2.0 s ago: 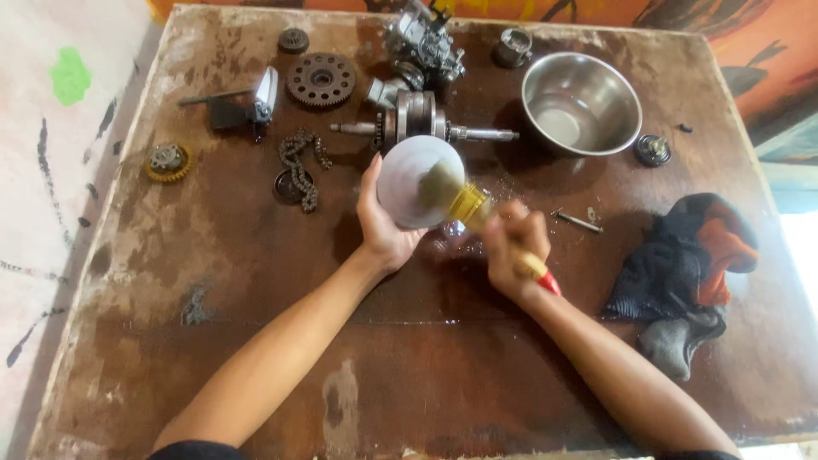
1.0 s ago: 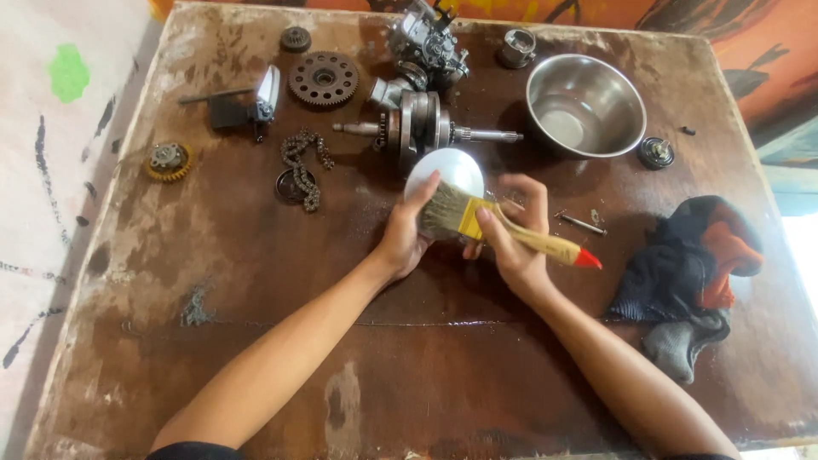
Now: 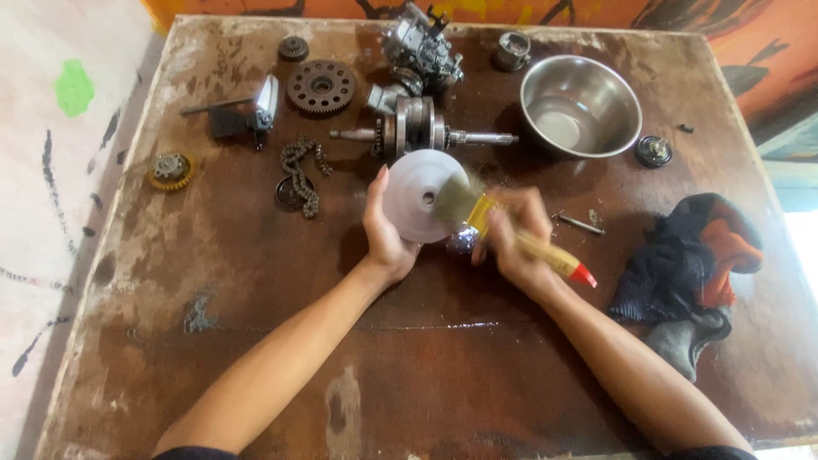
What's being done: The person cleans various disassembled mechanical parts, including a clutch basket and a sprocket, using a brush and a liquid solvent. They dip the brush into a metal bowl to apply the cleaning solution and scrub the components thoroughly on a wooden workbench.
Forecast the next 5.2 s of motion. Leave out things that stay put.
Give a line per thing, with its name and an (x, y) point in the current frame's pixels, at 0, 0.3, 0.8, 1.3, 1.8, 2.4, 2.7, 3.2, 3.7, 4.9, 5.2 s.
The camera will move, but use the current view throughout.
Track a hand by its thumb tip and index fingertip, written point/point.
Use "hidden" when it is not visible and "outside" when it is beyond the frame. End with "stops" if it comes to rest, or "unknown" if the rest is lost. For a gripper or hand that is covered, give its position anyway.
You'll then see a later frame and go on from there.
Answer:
round finned metal pulley plate: (426, 197) (423, 196) (422, 193) (433, 199) (435, 190) (442, 207) (436, 202) (435, 187) (428, 193) (419, 188) (430, 193)
wooden paintbrush with red tip: (509, 231) (504, 230) (505, 212) (508, 211) (484, 233) (603, 86) (599, 81) (489, 217) (497, 216) (527, 207) (517, 207)
left hand: (379, 178)/(413, 167) (374, 174)/(416, 165) (375, 172)/(417, 165) (393, 178)/(426, 171) (396, 176)/(431, 169) (409, 185)/(449, 180) (398, 175)/(440, 175) (395, 175)/(432, 171) (384, 172)/(427, 164) (364, 173)/(410, 161) (389, 174)/(427, 166)
right hand: (492, 211)/(495, 203) (488, 212)/(490, 201) (494, 191)/(494, 183) (500, 188)/(497, 177) (461, 219)/(457, 208) (580, 91)/(584, 94) (581, 83)/(585, 78) (456, 204)/(448, 196) (472, 196)/(469, 185) (498, 187)/(490, 185) (491, 184)/(486, 177)

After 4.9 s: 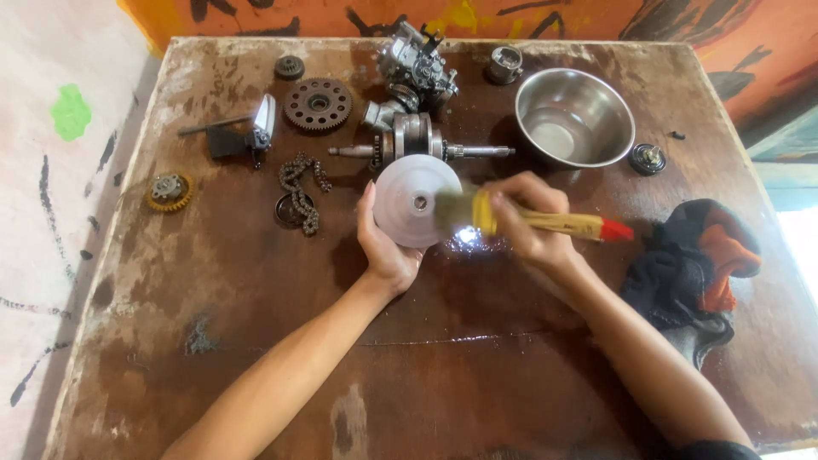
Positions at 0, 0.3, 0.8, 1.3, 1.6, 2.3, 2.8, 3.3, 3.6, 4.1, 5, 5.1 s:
round finned metal pulley plate: (418, 201) (429, 206) (440, 206) (413, 197) (413, 197) (435, 212) (409, 195) (419, 202) (430, 204) stops
wooden paintbrush with red tip: (527, 218) (517, 219) (497, 242) (505, 244) (506, 226) (508, 225) (504, 224) (500, 223) (493, 229) (498, 221) (484, 238) (485, 233)
left hand: (363, 187)/(408, 173) (387, 188)/(425, 178) (395, 188)/(444, 186) (356, 186)/(399, 169) (358, 185)/(403, 169) (402, 197)/(432, 174) (355, 185)/(398, 168) (371, 186)/(411, 173) (384, 189)/(421, 176) (396, 186)/(437, 180) (392, 189)/(432, 178) (395, 191)/(428, 175)
right hand: (497, 199)/(490, 198) (491, 197)/(485, 189) (464, 228)/(456, 221) (479, 222)/(477, 215) (491, 203)/(491, 194) (496, 201)/(497, 190) (489, 202)/(490, 193) (487, 198)/(488, 188) (480, 206)/(481, 196) (486, 196)/(489, 183) (463, 219)/(463, 208) (466, 213)/(461, 206)

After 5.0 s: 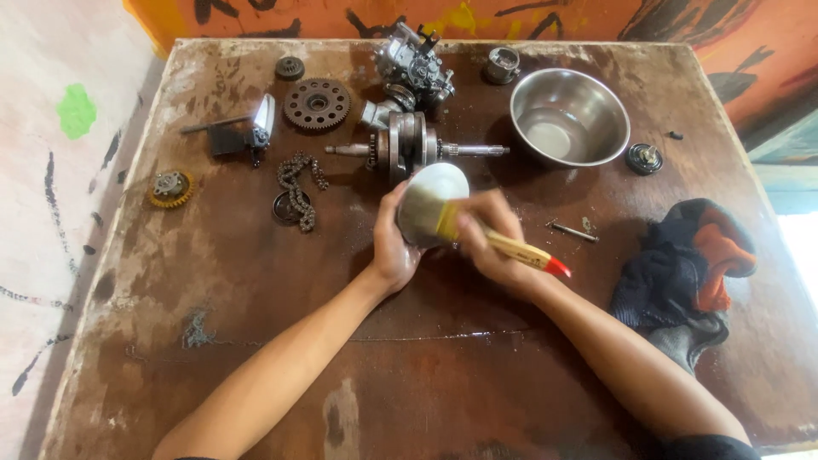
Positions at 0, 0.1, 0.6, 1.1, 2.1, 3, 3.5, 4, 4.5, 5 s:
round finned metal pulley plate: (432, 202) (432, 200) (419, 201) (414, 200) (425, 235) (428, 213) (427, 210) (439, 217) (425, 212) (427, 210)
wooden paintbrush with red tip: (483, 236) (485, 232) (494, 232) (491, 251) (525, 257) (496, 245) (543, 194) (610, 111) (485, 238) (490, 246)
left hand: (392, 187)/(432, 177) (395, 189)/(428, 175) (373, 187)/(415, 174) (365, 190)/(402, 157) (414, 203)/(427, 211) (384, 186)/(425, 166) (391, 186)/(430, 159) (403, 187)/(444, 165) (392, 187)/(429, 161) (393, 189)/(433, 162)
right hand: (463, 218)/(463, 207) (465, 212)/(461, 205) (476, 210)/(474, 204) (469, 231)/(470, 225) (510, 232)/(507, 227) (481, 223)/(482, 220) (507, 174)/(507, 174) (583, 111)/(587, 107) (457, 220)/(460, 214) (470, 221)/(471, 218)

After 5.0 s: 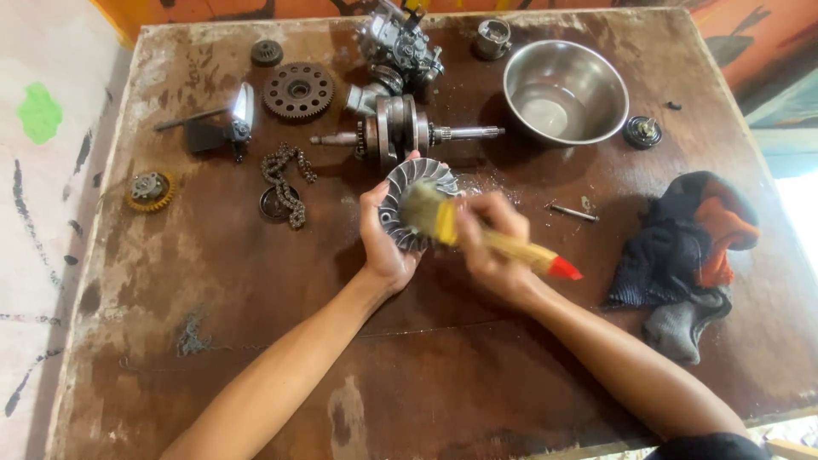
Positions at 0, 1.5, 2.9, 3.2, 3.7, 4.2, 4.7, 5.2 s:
round finned metal pulley plate: (417, 203) (408, 200) (403, 199) (399, 199) (403, 200) (413, 205) (422, 208) (423, 214)
wooden paintbrush with red tip: (484, 238) (490, 222) (473, 240) (476, 233) (488, 228) stops
left hand: (379, 183)/(420, 150) (371, 187)/(403, 147) (362, 191)/(391, 145) (361, 193)/(388, 144) (364, 198)/(393, 146) (374, 177)/(411, 148) (387, 179)/(429, 152) (384, 172)/(441, 169)
right hand: (463, 212)/(464, 208) (471, 196)/(475, 189) (448, 219)/(448, 211) (459, 207)/(464, 200) (469, 203)/(473, 195) (477, 200)/(480, 196) (478, 201)/(488, 201) (476, 205)/(480, 196)

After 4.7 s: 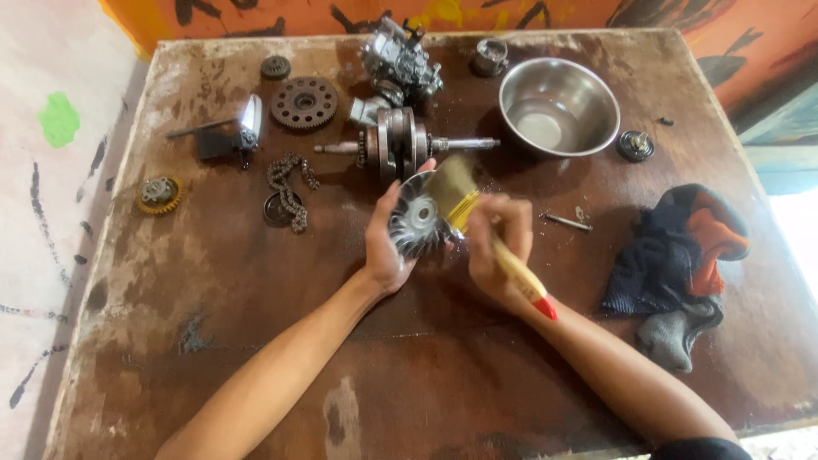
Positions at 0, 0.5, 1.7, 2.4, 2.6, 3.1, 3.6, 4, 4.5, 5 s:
wooden paintbrush with red tip: (489, 239) (488, 241) (488, 240) (495, 234) (506, 228) (510, 229) (506, 236) (492, 253) (491, 258) (479, 254)
left hand: (392, 186)/(432, 162) (389, 180)/(444, 179) (377, 178)/(441, 170) (395, 186)/(442, 179) (397, 190)/(438, 200) (402, 188)/(440, 167) (399, 196)/(443, 175) (401, 190)/(449, 176) (396, 191)/(454, 189) (386, 183)/(435, 166)
right hand: (478, 210)/(488, 209) (476, 213)/(480, 205) (454, 227)/(449, 223) (476, 210)/(477, 201) (484, 205)/(483, 197) (484, 205)/(481, 201) (483, 213)/(483, 214) (466, 234)/(469, 230) (462, 236)/(467, 228) (457, 233)/(463, 228)

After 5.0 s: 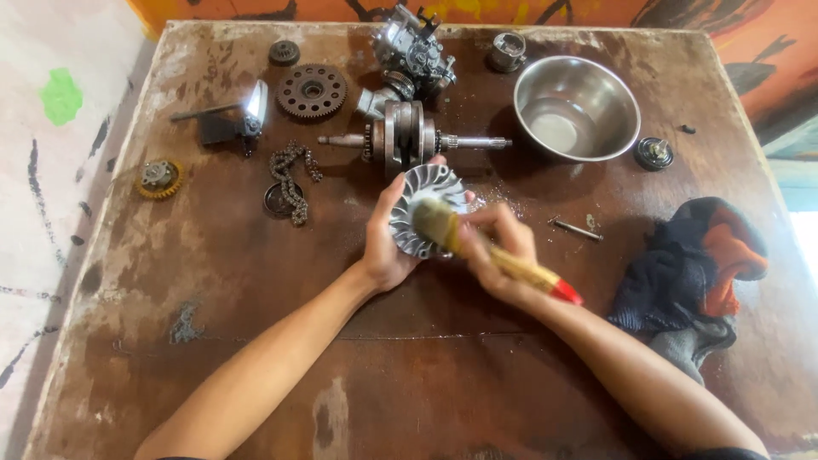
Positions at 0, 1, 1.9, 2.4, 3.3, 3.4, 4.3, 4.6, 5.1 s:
wooden paintbrush with red tip: (488, 252) (633, 128) (490, 213) (496, 232) (496, 241) (510, 233) (490, 242) (496, 235) (486, 249)
left hand: (396, 174)/(447, 159) (398, 185)/(447, 165) (389, 173)/(439, 168) (391, 179)/(436, 163) (378, 183)/(431, 154) (393, 186)/(433, 155) (381, 178)/(434, 152) stops
right hand: (467, 229)/(473, 224) (603, 92)/(611, 100) (461, 185)/(460, 181) (478, 202)/(478, 199) (474, 219)/(473, 217) (495, 205)/(499, 205) (460, 224)/(458, 218) (472, 211)/(468, 207) (456, 229)/(465, 215)

